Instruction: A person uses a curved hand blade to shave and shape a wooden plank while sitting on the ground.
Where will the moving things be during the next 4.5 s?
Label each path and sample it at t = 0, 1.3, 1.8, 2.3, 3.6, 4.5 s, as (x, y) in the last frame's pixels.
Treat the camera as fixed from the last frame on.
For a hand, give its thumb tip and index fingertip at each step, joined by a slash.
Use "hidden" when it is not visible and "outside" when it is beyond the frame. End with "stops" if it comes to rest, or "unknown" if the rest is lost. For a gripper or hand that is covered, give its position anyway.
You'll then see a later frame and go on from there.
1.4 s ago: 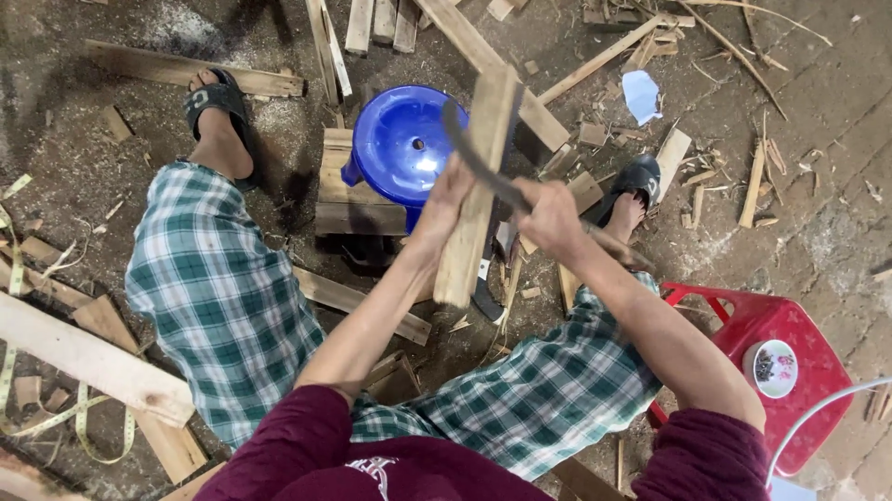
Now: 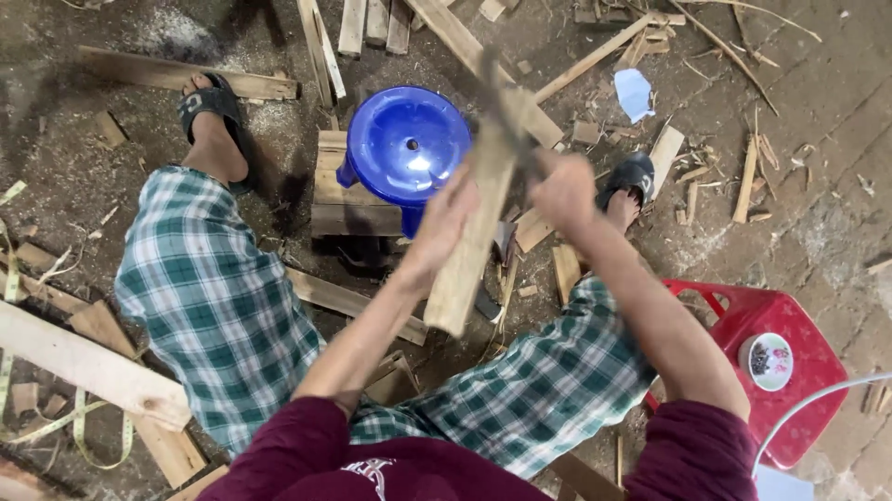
short wooden plank: (479, 212) (470, 184) (473, 193) (473, 226) (392, 162) (436, 183)
curved blade with wooden handle: (530, 156) (511, 192) (516, 196) (540, 158) (554, 175) (556, 178)
left hand: (476, 188)/(467, 163) (465, 164)/(484, 165) (475, 166)/(485, 153) (477, 203)/(478, 173) (403, 179)/(396, 163) (425, 187)/(429, 146)
right hand: (530, 180)/(531, 169) (511, 203)/(510, 193) (517, 207)/(513, 198) (547, 161)/(539, 167) (558, 185)/(539, 183) (551, 182)/(541, 183)

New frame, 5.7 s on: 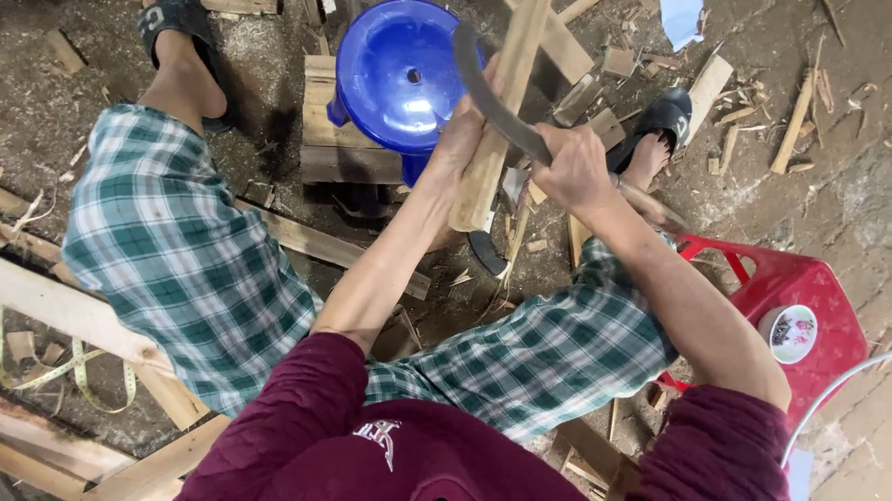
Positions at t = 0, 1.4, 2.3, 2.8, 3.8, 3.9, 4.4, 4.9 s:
short wooden plank: (502, 106) (498, 110) (484, 130) (493, 132) (481, 130) (480, 138) (482, 138) (489, 149)
curved blade with wooden handle: (535, 147) (536, 140) (546, 138) (528, 151) (512, 160) (520, 147) (519, 150) (550, 126)
left hand: (504, 89)/(512, 69) (497, 101)/(504, 80) (479, 101)/(503, 81) (501, 117)/(505, 115) (478, 118)/(484, 119) (482, 122)/(484, 124) (475, 118)/(496, 78) (492, 134)/(486, 84)
right hand: (539, 152)/(532, 151) (540, 137)/(551, 141) (544, 143)/(542, 149) (531, 155)/(539, 154) (515, 158)/(527, 163) (525, 154)/(532, 152) (510, 138)/(526, 156) (566, 118)/(556, 129)

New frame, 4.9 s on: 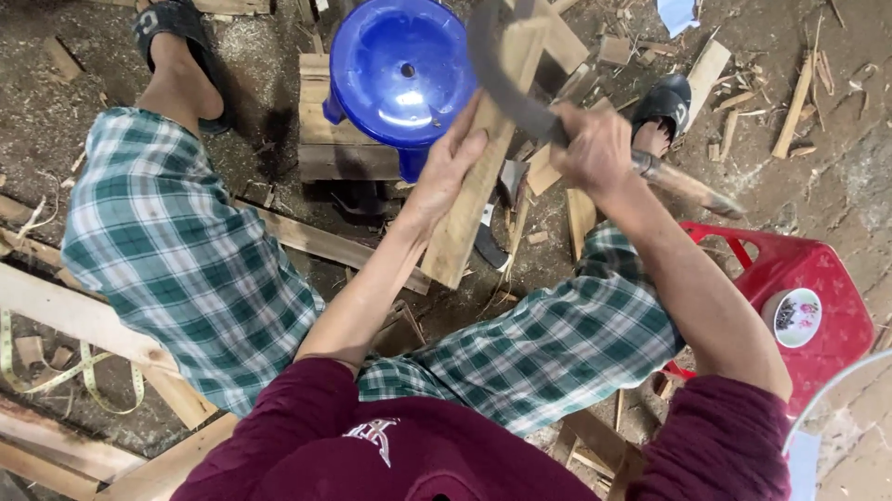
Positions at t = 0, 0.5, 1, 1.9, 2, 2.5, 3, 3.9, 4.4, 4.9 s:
short wooden plank: (486, 150) (490, 163) (486, 167) (484, 164) (485, 168) (483, 117) (487, 115) (486, 108) (484, 135) (482, 129)
curved blade with wooden handle: (546, 127) (549, 120) (553, 101) (545, 118) (552, 103) (544, 127) (535, 129) (521, 143) (526, 126) (532, 121)
left hand: (488, 135)/(482, 86) (495, 146)/(490, 96) (489, 158)/(479, 109) (485, 145)/(489, 103) (485, 149)/(489, 106) (469, 92)/(484, 73) (483, 84)/(503, 75) (484, 90)/(489, 86) (480, 107)/(495, 79) (475, 98)/(488, 74)
right hand: (563, 118)/(553, 130) (553, 114)/(548, 130) (562, 94)/(559, 110) (555, 118)/(545, 134) (557, 95)/(552, 104) (548, 121)/(545, 143) (531, 141)/(533, 135) (524, 154)/(526, 147) (526, 119)/(525, 133) (535, 114)/(530, 115)

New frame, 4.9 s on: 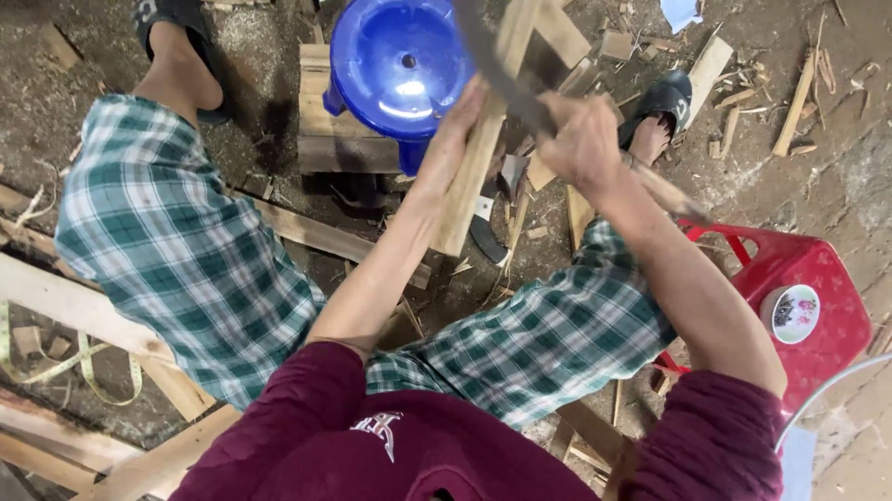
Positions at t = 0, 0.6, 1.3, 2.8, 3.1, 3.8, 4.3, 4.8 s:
short wooden plank: (484, 122) (435, 80) (432, 122) (515, 122) (514, 100) (519, 115) (513, 116) (498, 128)
curved blade with wooden handle: (534, 116) (595, 100) (586, 99) (579, 110) (567, 117) (567, 107) (554, 124) (553, 119)
left hand: (478, 90)/(490, 66) (450, 116)/(447, 73) (420, 112)/(420, 58) (522, 92)/(515, 59) (519, 67)/(519, 43) (530, 69)/(517, 30) (517, 86)/(517, 49) (497, 100)/(524, 104)
right hand: (538, 109)/(532, 109) (590, 93)/(578, 110) (589, 107)/(571, 105) (579, 109)/(566, 115) (574, 123)/(563, 132) (569, 107)/(558, 107) (555, 117)/(551, 135) (559, 117)/(548, 124)

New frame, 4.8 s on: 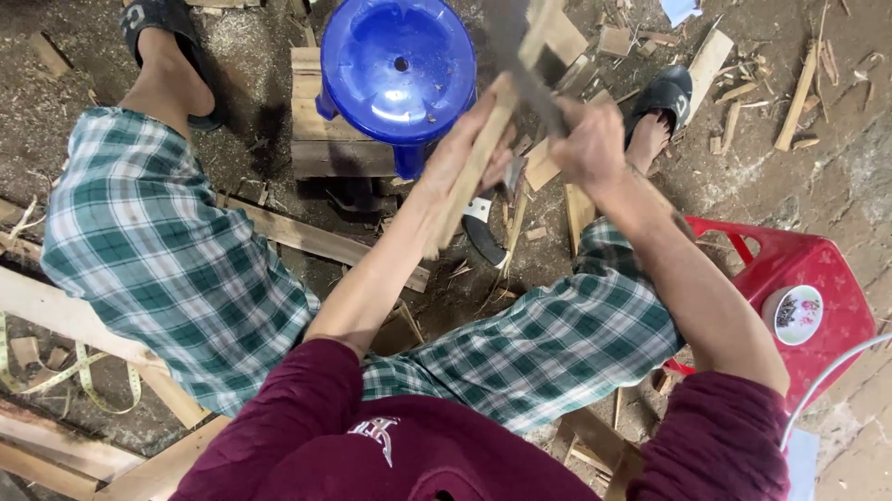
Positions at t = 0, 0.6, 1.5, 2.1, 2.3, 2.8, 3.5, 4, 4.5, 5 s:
short wooden plank: (492, 125) (489, 159) (485, 163) (451, 132) (435, 108) (400, 83) (467, 137) (502, 99) (501, 112) (509, 133)
curved blade with wooden handle: (549, 114) (558, 103) (549, 118) (592, 92) (590, 92) (591, 96) (572, 106) (551, 126) (542, 129) (563, 103)
left hand: (490, 97)/(519, 100) (491, 127)/(512, 92) (485, 134)/(513, 97) (443, 115)/(454, 83) (429, 111)/(436, 87) (387, 118)/(402, 59) (462, 122)/(474, 81) (504, 67)/(518, 54) (504, 86)/(509, 60) (509, 99)/(520, 76)
right hand: (556, 111)/(544, 119) (562, 100)/(556, 117) (558, 118)/(551, 132) (601, 101)/(582, 115) (592, 98)/(575, 108) (586, 94)/(577, 115) (572, 108)/(562, 121) (555, 124)/(542, 128) (550, 133)/(535, 136) (565, 104)/(557, 102)

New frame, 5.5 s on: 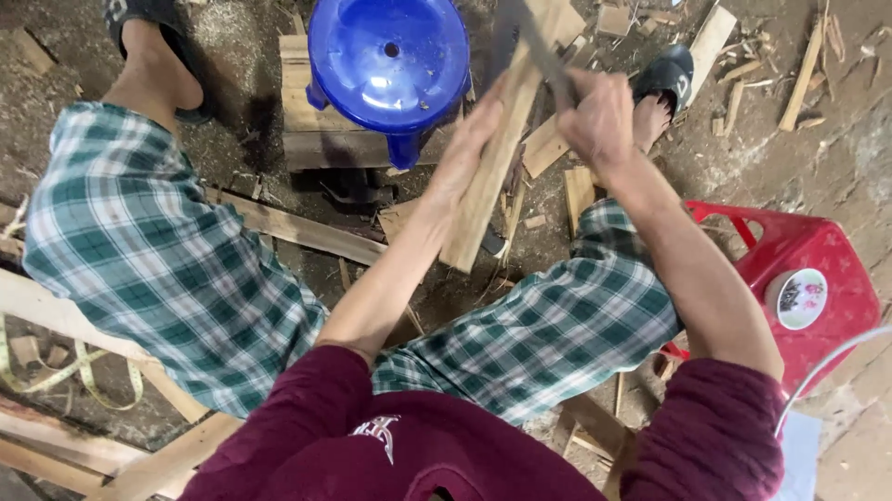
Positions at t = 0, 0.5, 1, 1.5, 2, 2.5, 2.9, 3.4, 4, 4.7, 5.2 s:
short wooden plank: (503, 139) (497, 141) (490, 158) (477, 165) (448, 145) (477, 111) (489, 66) (506, 67) (503, 76) (515, 101) (485, 102)
curved blade with wooden handle: (560, 86) (549, 103) (562, 97) (624, 52) (581, 90) (560, 107) (550, 125) (544, 139) (536, 135) (564, 99) (539, 127)
left hand: (502, 108)/(515, 74) (500, 104)/(505, 72) (498, 129)/(508, 90) (481, 140)/(505, 100) (460, 122)/(480, 107) (470, 97)/(495, 98) (482, 52)/(496, 39) (499, 46)/(509, 24) (496, 51)/(510, 31) (510, 73)/(537, 71) (480, 69)/(504, 81)
right hand: (560, 82)/(552, 95) (547, 96)/(543, 115) (555, 88)/(556, 118) (618, 32)/(611, 76) (560, 79)/(572, 107) (549, 99)/(550, 124) (532, 122)/(536, 136) (534, 133)/(543, 160) (537, 134)/(547, 154) (566, 86)/(555, 102) (538, 124)/(541, 139)

